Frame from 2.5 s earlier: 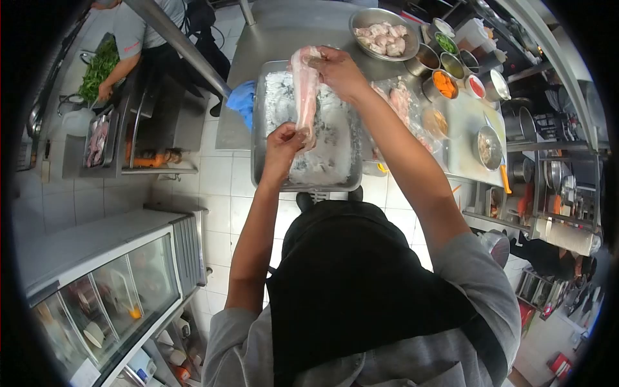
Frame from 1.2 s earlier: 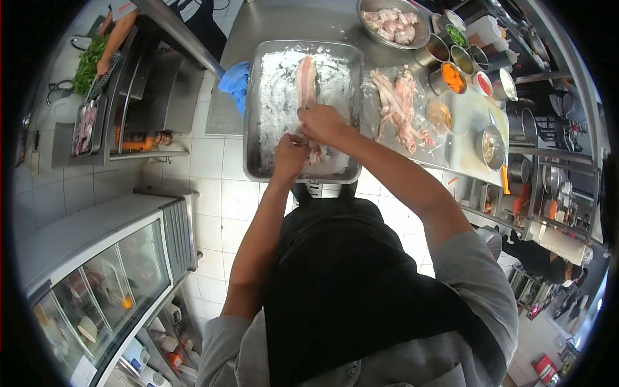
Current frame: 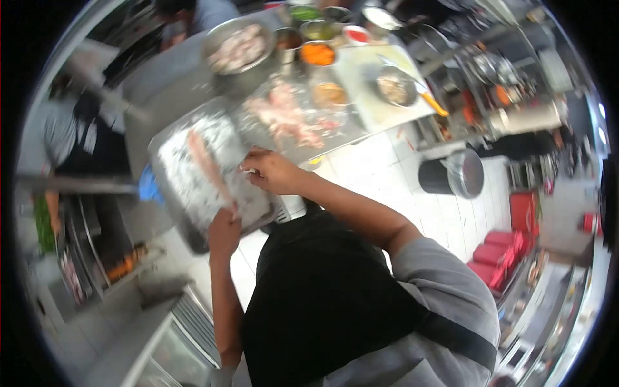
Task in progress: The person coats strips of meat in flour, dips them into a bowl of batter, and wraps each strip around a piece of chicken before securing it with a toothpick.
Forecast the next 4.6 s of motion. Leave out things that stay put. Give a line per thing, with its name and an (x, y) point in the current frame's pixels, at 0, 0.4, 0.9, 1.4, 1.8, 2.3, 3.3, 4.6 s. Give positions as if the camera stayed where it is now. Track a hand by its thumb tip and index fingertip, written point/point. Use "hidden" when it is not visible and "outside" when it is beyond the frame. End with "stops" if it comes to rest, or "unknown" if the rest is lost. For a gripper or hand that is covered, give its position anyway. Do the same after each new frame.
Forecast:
raw pork belly strip: (209, 168) (214, 160) (214, 160) (214, 160) (214, 160) (214, 160) (194, 156) (192, 147)
battered chicken piece: hidden hidden hidden hidden (392, 85) (295, 140) (221, 170) hidden
left hand: (238, 215)/(232, 216) (293, 153)/(287, 142) (393, 104)/(389, 98) (395, 104)/(390, 101) (394, 104)/(389, 99) (234, 169)/(229, 166) (215, 181)/(216, 176) (214, 177)/(211, 166)
right hand: (255, 175)/(246, 167) (403, 92)/(403, 88) (386, 88)/(389, 85) (385, 93)/(386, 88) (392, 87)/(388, 79) (308, 144)/(295, 133) (231, 165)/(231, 162) (216, 166)/(214, 160)

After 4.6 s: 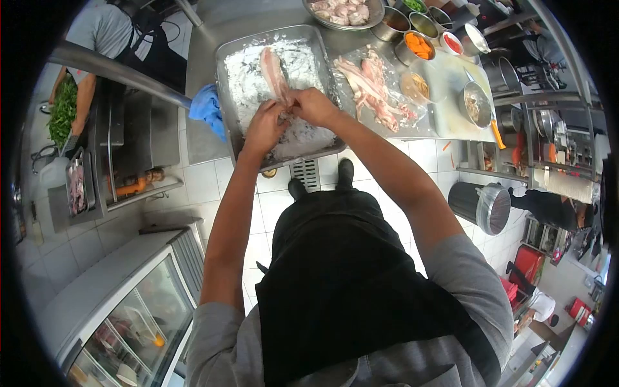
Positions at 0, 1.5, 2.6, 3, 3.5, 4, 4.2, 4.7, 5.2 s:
raw pork belly strip: (276, 79) (271, 72) (272, 68) (270, 67) (265, 103) (264, 99) (264, 96) (266, 86) (284, 89)
left hand: (286, 118)/(287, 106) (278, 98)/(280, 84) (272, 87)/(274, 72) (269, 77)/(270, 65) (241, 100)/(241, 84) (260, 110)/(263, 95) (260, 104)/(266, 86) (260, 91)/(265, 78) (281, 91)/(284, 82)
right hand: (290, 107)/(289, 102) (288, 92)/(287, 84) (283, 83)/(281, 76) (278, 78)/(277, 67) (274, 113)/(275, 102) (271, 106)/(272, 95) (271, 103)/(271, 89) (271, 92)/(272, 75) (295, 87)/(291, 80)

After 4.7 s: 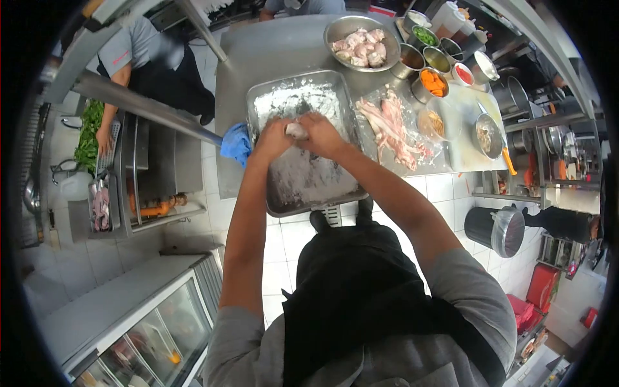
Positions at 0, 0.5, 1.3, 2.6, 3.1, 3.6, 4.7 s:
raw pork belly strip: (295, 131) (312, 136) (338, 143) (324, 139) (320, 145) (351, 132) hidden
wooden toothpick: hidden hidden hidden (342, 150) (334, 153) (368, 140) hidden
left hand: (289, 134)/(293, 122) (311, 138)/(313, 129) (338, 149)/(338, 134) (325, 149)/(322, 129) (319, 151)/(318, 129) (347, 136)/(350, 119) (380, 127)/(378, 118)
right hand: (299, 136)/(300, 119) (323, 134)/(318, 125) (432, 122)/(432, 121) (349, 154)/(352, 154) (338, 156)/(341, 158) (371, 141)/(367, 146) (415, 152)/(417, 147)

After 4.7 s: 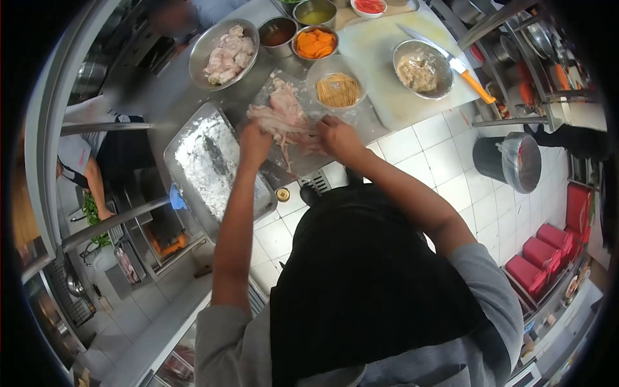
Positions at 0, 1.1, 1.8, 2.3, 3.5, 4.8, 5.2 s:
raw pork belly strip: (280, 124) (282, 130) (280, 138) (278, 143) (229, 129) (159, 190) (148, 204)
left hand: (270, 130)/(266, 120) (293, 150)/(294, 152) (301, 153)/(302, 155) (291, 156)/(296, 153) (188, 145)/(189, 136) (161, 229)/(151, 219) (137, 221)/(130, 212)
right hand: (321, 136)/(321, 129) (320, 138)/(325, 126) (293, 142)/(293, 139) (303, 170)/(305, 166) (266, 98)/(262, 104) (141, 208)/(140, 201) (119, 216)/(114, 212)

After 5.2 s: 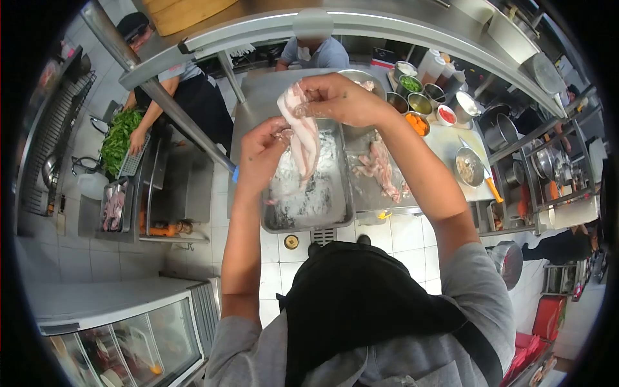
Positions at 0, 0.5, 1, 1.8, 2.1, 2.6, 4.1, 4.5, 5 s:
raw pork belly strip: (302, 134) (301, 110) (304, 96) (320, 78) (331, 89) (328, 96) (348, 99) (341, 107) (314, 135)
left hand: (291, 134)/(293, 122) (298, 137)/(295, 124) (285, 125)/(283, 117) (318, 110)/(309, 99) (330, 115)/(315, 113) (321, 126)/(309, 128) (344, 135)/(351, 129) (334, 148)/(342, 148) (306, 181)/(312, 181)
right hand: (302, 110)/(293, 105) (294, 105)/(288, 97) (290, 88)/(284, 81) (301, 63)/(294, 57) (318, 69)/(312, 63) (322, 82)/(320, 78) (354, 72)/(347, 66) (349, 72)/(345, 66) (315, 96)/(314, 94)

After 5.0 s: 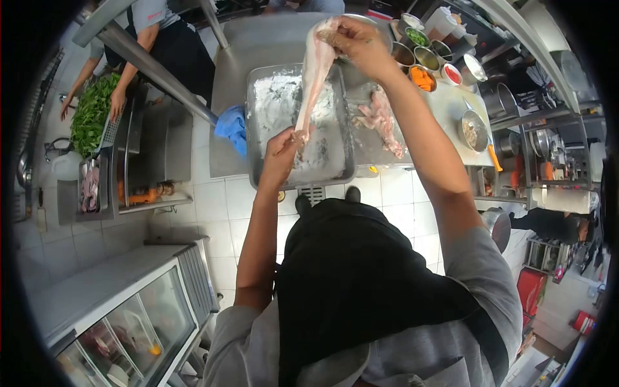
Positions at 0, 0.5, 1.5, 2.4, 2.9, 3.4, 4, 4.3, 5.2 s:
raw pork belly strip: (313, 79) (293, 116) (288, 119) stops
battered chicken piece: hidden hidden hidden hidden (471, 130) (475, 117) (295, 162) (293, 162) hidden
left hand: (305, 133)/(311, 132) (295, 156)/(298, 158) (301, 166)/(295, 165) (466, 148)/(466, 138) (467, 146)/(465, 135) (462, 140)/(462, 127) (270, 149)/(268, 143) (284, 151)/(280, 142) (290, 155)/(287, 152)
right hand: (324, 33)/(322, 32) (291, 80)/(289, 78) (411, 98)/(410, 93) (474, 132)/(467, 127) (476, 137)/(472, 131) (479, 117)/(476, 112) (311, 170)/(305, 164) (309, 171)/(301, 164) (321, 163)/(316, 156)

